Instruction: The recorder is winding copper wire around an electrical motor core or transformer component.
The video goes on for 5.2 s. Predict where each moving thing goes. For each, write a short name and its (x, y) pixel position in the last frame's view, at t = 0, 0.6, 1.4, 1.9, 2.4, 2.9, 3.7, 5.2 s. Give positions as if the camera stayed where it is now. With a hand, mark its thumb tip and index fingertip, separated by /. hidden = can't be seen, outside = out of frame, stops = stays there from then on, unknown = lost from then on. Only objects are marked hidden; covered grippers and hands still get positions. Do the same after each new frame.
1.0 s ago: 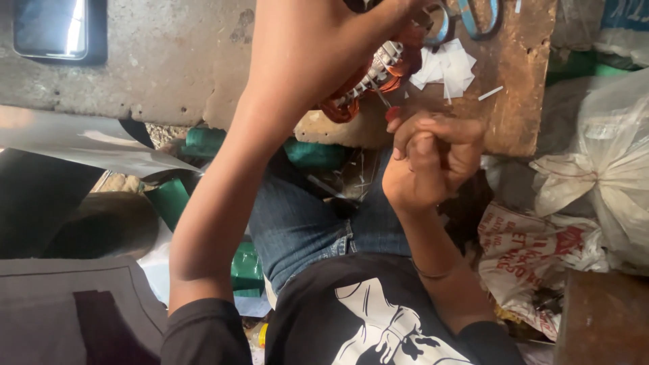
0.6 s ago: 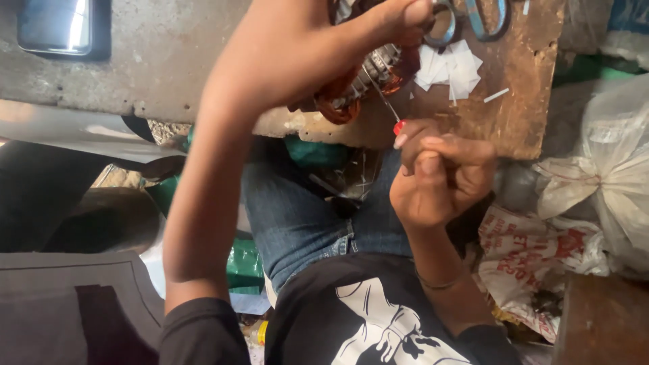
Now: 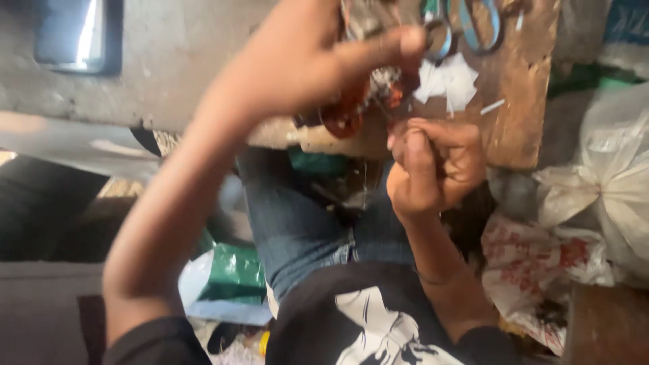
metal motor stator with copper windings: (363, 61) (375, 49) (359, 49) (359, 67) stops
red-handled screwdriver: (393, 132) (417, 143) outside outside outside outside outside hidden
long copper wire coil: hidden hidden outside outside (180, 68) (113, 231) (431, 220) (463, 163)
left hand: (417, 56)/(405, 54) (403, 55)/outside (346, 94)/outside outside unknown
right hand: (425, 139)/(425, 135) (416, 169)/(425, 167) (423, 66)/(413, 23) (437, 145)/(444, 114) (465, 174)/(471, 154) (375, 254)/(405, 190) (452, 217)/(476, 171) (388, 125)/(398, 104)

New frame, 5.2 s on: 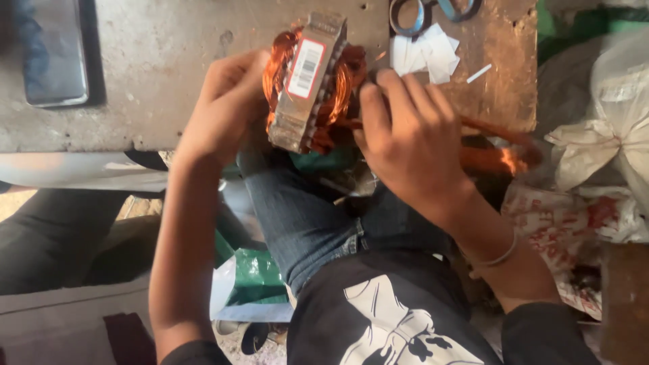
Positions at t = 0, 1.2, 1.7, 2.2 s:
long copper wire coil: (446, 142) (396, 113) (360, 91) (355, 90)
left hand: (260, 57)/(289, 53) (260, 93)/(268, 85) (267, 90)/(267, 83) (284, 98)/(275, 89)
right hand: (369, 112)/(372, 90) (357, 105)/(366, 103) (354, 105)/(370, 97) (343, 104)/(355, 93)

